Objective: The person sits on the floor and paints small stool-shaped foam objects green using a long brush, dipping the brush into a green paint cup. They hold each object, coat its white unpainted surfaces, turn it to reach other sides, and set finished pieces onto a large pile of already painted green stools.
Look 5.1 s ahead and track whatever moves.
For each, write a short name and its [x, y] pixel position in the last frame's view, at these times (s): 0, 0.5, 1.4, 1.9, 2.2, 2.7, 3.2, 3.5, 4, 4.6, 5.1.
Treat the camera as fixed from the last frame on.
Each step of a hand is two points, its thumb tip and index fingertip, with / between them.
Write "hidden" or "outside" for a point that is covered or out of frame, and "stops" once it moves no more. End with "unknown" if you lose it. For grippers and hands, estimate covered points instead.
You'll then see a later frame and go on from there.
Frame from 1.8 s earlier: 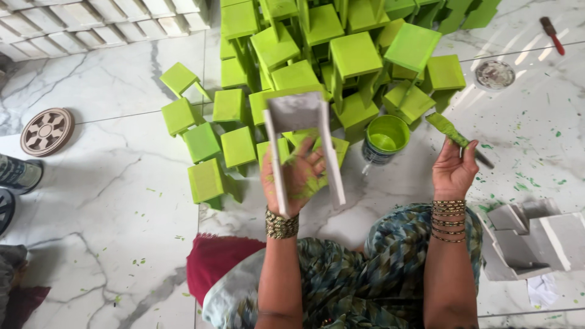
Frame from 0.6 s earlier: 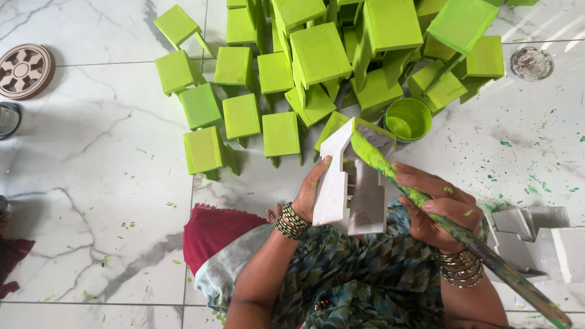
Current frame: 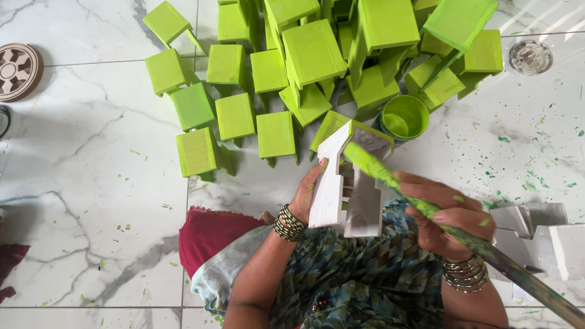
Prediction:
small white foam stool: [349, 175] [350, 179] [349, 180] [351, 184] [351, 184] [352, 187] [350, 186] [350, 186] [351, 192] [341, 173] [334, 168]
long paint-covered brush: [448, 225] [448, 233] [442, 231] [449, 229] [455, 231] [452, 233] [449, 229] [454, 226] [455, 223] [528, 139] [419, 111]
left hand: [322, 160]/[343, 168] [323, 161]/[350, 172] [322, 161]/[350, 172] [324, 163]/[351, 174] [324, 164]/[352, 173] [325, 164]/[353, 174] [324, 164]/[351, 175] [324, 164]/[353, 175] [327, 167]/[354, 177] [310, 162]/[346, 166] [303, 158]/[341, 163]
right hand: [410, 208]/[438, 205] [419, 221]/[455, 223] [411, 220]/[442, 222] [416, 215]/[441, 214] [426, 220]/[459, 222] [422, 223]/[449, 221] [417, 217]/[439, 214] [437, 221]/[456, 222] [434, 222]/[454, 220] [518, 144]/[536, 141] [417, 113]/[418, 106]

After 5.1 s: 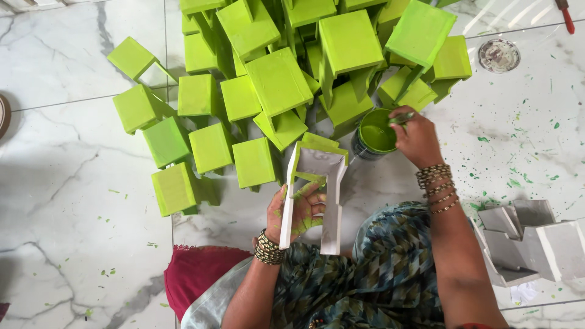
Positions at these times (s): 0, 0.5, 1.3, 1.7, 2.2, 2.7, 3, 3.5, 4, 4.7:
small white foam stool: [315, 190] [319, 187] [327, 201] [326, 205] [325, 207] [325, 211] [326, 209] [325, 208] [326, 206] [324, 203]
long paint-covered brush: [395, 122] [472, 143] [418, 240] [419, 252] [426, 235] [423, 237] [423, 238] [426, 245] [421, 256] [415, 263]
left hand: [283, 183]/[322, 184] [289, 182]/[329, 183] [296, 187]/[327, 186] [296, 188]/[328, 186] [293, 188]/[328, 193] [295, 192]/[330, 192] [294, 190]/[330, 191] [293, 190]/[330, 191] [295, 188]/[328, 192] [292, 187]/[325, 189]
right hand: [393, 124]/[393, 118] [481, 151]/[508, 149] [388, 240]/[410, 231] [388, 254]/[407, 249] [397, 232]/[419, 227] [401, 238]/[430, 227] [394, 236]/[422, 229] [401, 244]/[433, 236] [391, 251]/[418, 245] [378, 253]/[400, 248]

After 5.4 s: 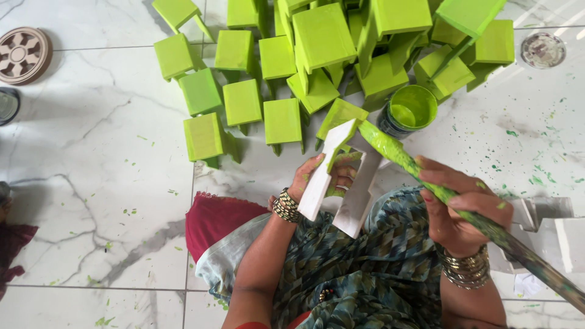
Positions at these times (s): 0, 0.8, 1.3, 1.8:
small white foam stool: [340, 175] [341, 169] [342, 165] [341, 154]
long paint-covered brush: [457, 205] [433, 106] [478, 101] [513, 135]
left hand: [319, 152]/[357, 158] [311, 154]/[342, 155] [312, 152]/[343, 152] [312, 144]/[351, 152]
right hand: [428, 190]/[459, 190] [415, 109]/[417, 105] [455, 102]/[471, 97] [551, 142]/[579, 136]

